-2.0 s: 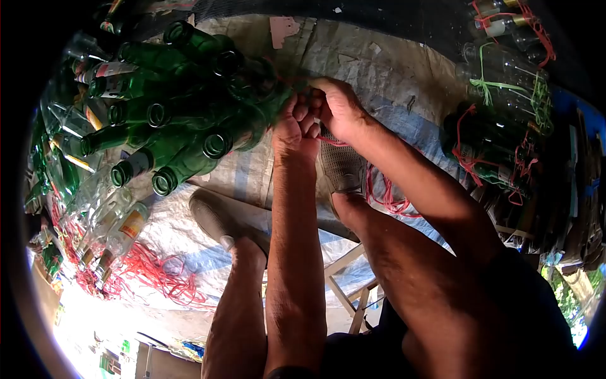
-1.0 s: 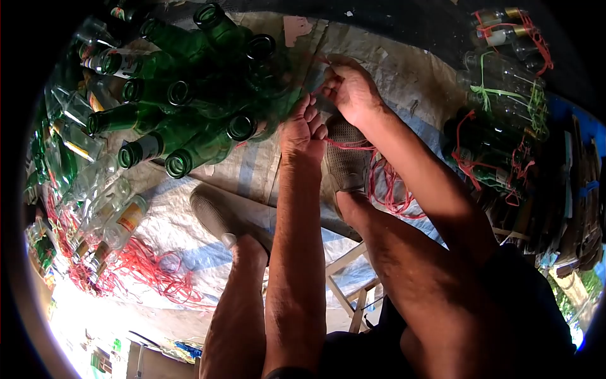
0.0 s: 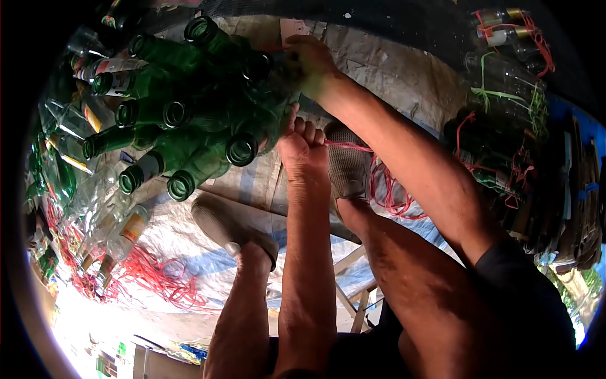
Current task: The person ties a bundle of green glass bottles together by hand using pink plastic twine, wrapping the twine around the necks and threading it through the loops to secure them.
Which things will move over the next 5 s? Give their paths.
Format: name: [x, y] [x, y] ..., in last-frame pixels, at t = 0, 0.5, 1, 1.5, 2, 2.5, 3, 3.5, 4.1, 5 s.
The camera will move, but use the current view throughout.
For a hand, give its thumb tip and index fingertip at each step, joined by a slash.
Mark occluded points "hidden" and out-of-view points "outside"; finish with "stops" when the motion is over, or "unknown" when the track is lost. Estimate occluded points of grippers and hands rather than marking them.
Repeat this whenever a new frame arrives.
left hand: [293, 105]/[294, 110] [289, 110]/[292, 111] [290, 110]/[291, 109] [291, 111]/[290, 117] [295, 100]/[299, 123] [298, 95]/[305, 115] [301, 93]/[304, 117] [305, 96]/[310, 102] [308, 104]/[306, 116] [302, 106]/[311, 109]
right hand: [287, 51]/[286, 40] [272, 49]/[264, 45] [270, 47]/[262, 44] [269, 44]/[259, 48] [328, 62]/[321, 56] [326, 56]/[317, 50] [333, 67]/[323, 63] [310, 88]/[307, 81] [298, 92]/[293, 89] [296, 97]/[296, 100]

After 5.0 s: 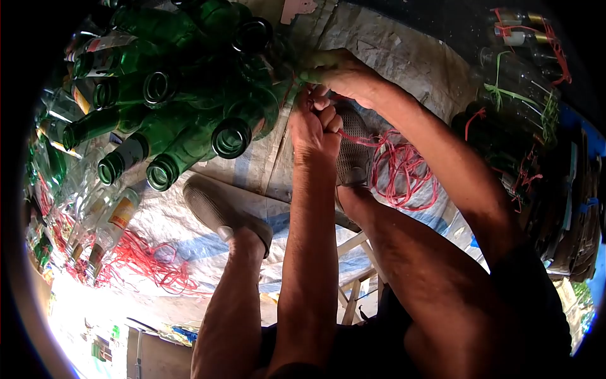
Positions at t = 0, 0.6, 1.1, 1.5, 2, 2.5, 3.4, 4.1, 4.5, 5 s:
pink plastic twine: [356, 139] [354, 132] [355, 139] [354, 136] [351, 135] [347, 129] [345, 131] [342, 139] stops
left hand: [307, 85]/[316, 89] [299, 92]/[300, 89] [302, 93]/[300, 83] [303, 88]/[301, 83] [303, 86]/[301, 86] [304, 86]/[297, 83] [304, 83]/[297, 84] [298, 93]/[293, 94] stops
right hand: [300, 75]/[300, 78] [304, 84]/[300, 84] [304, 84]/[301, 83] [302, 83]/[302, 87] [306, 80]/[309, 82] [306, 81]/[305, 76] [299, 77]/[305, 83] [298, 61]/[297, 70] [298, 61]/[296, 68] [293, 90]/[298, 89]

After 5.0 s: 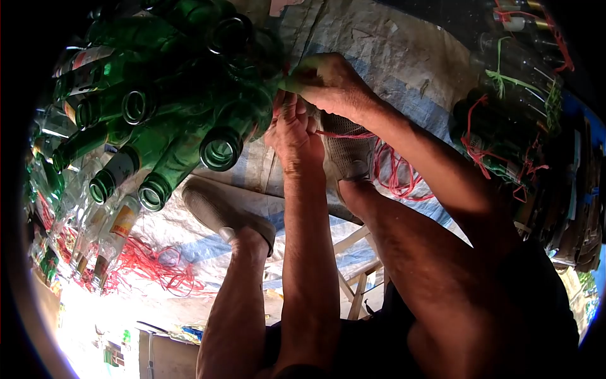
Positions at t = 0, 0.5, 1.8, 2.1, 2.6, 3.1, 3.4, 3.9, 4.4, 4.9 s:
bundle of green glass bottles: [182, 95] [181, 94] [182, 97] [182, 97] [175, 92] [171, 87] [171, 87] [171, 87] [171, 87] [166, 88]
pink plastic twine: [339, 135] [338, 136] [342, 129] [343, 127] [344, 140] [357, 159] [295, 77] [298, 74] [411, 240] [376, 242]
left hand: [293, 91]/[286, 92] [293, 92]/[289, 91] [288, 82]/[289, 97] [288, 83]/[289, 86] [295, 99]/[303, 104] [326, 123]/[335, 124] [336, 128]/[332, 126] [308, 128]/[257, 89] [371, 85]/[215, 77] [309, 43]/[222, 44]
right hand: [285, 86]/[291, 84] [292, 86]/[292, 85] [286, 68]/[296, 67] [288, 62]/[297, 64] [296, 92]/[296, 102] [299, 93]/[302, 103] [312, 87]/[317, 90] [333, 79]/[341, 83] [264, 75]/[297, 73] [149, 67]/[193, 18]

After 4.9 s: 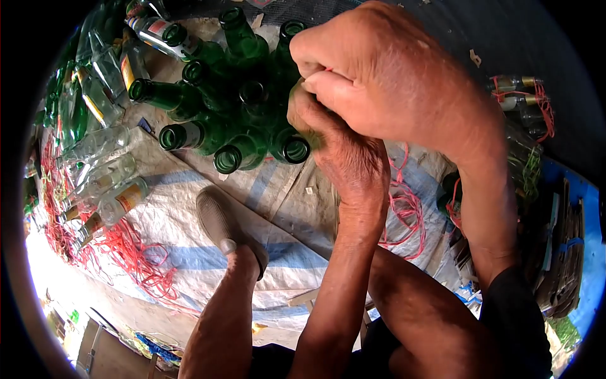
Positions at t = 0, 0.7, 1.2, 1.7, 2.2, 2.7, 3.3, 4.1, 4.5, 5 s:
pink plastic twine: [401, 194] [401, 183] [404, 217] [344, 111] [341, 117] [377, 165] [368, 163] [188, 157] [165, 169] [179, 170]
left hand: [361, 107]/[312, 86] [341, 103]/[311, 81] [351, 107]/[300, 83] [371, 134]/[309, 102] [369, 162]/[369, 122] [346, 167]/[350, 156] [299, 194]/[309, 184] [222, 212]/[246, 201] [203, 211]/[230, 209] [197, 195]/[218, 196]
right hand: [324, 84]/[354, 79] [352, 72]/[359, 78] [361, 110]/[360, 108] [363, 123]/[357, 114] [377, 157]/[382, 156] [417, 163]/[419, 158] [459, 110]/[458, 115] [149, 31]/[175, 3] [115, 96]/[126, 67] [139, 70]/[154, 44]

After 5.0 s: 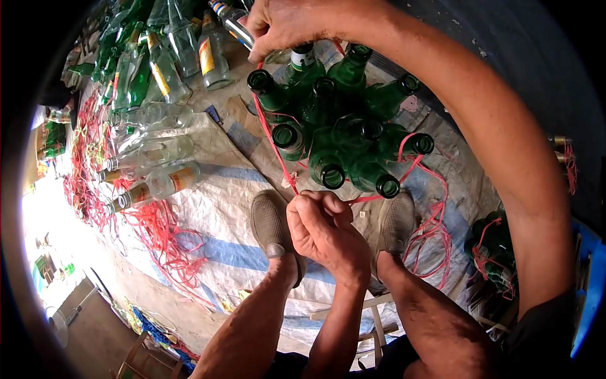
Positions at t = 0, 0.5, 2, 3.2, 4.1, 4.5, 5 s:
pink plastic twine: [284, 171] [285, 166] [349, 189] [398, 175] [406, 172] stops
left hand: [296, 197]/[318, 203] [293, 183]/[317, 185] [430, 192]/[403, 161] [422, 155]/[402, 135] [424, 157]/[405, 135] [417, 158]/[407, 136] [417, 158]/[407, 136]
right hand: [253, 60]/[273, 40] [292, 37]/[319, 36] [396, 65]/[392, 72] [428, 102]/[426, 106] [441, 149]/[446, 151] [436, 184]/[446, 190] [423, 202]/[436, 207]

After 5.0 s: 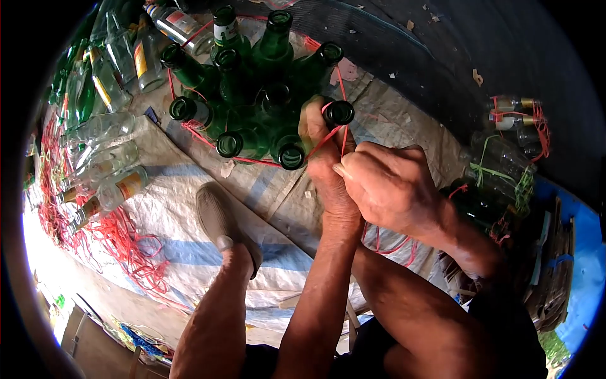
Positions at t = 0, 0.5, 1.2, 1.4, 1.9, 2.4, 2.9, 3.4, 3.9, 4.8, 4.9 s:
pink plastic twine: [327, 139] [327, 134] [320, 138] [320, 139] [322, 138] [323, 139] [329, 135] [355, 133] [333, 137] [263, 160] [263, 160]
left hand: [342, 125]/[325, 102] [344, 125]/[323, 101] [338, 123]/[322, 102] [340, 125]/[325, 109] [339, 125]/[316, 103] [338, 121]/[320, 102] [342, 136]/[311, 110] [360, 153]/[358, 142] [328, 154]/[332, 160] [308, 161]/[316, 168] [308, 160]/[319, 165]
right hand: [350, 173]/[364, 177] [335, 163]/[353, 169] [316, 111]/[338, 100] [325, 91]/[343, 92] [324, 83]/[347, 79] [356, 99]/[371, 111] [368, 138]/[371, 148] [361, 184]/[363, 179] [386, 155]/[367, 147] [324, 135]/[319, 130] [320, 129]/[311, 126]

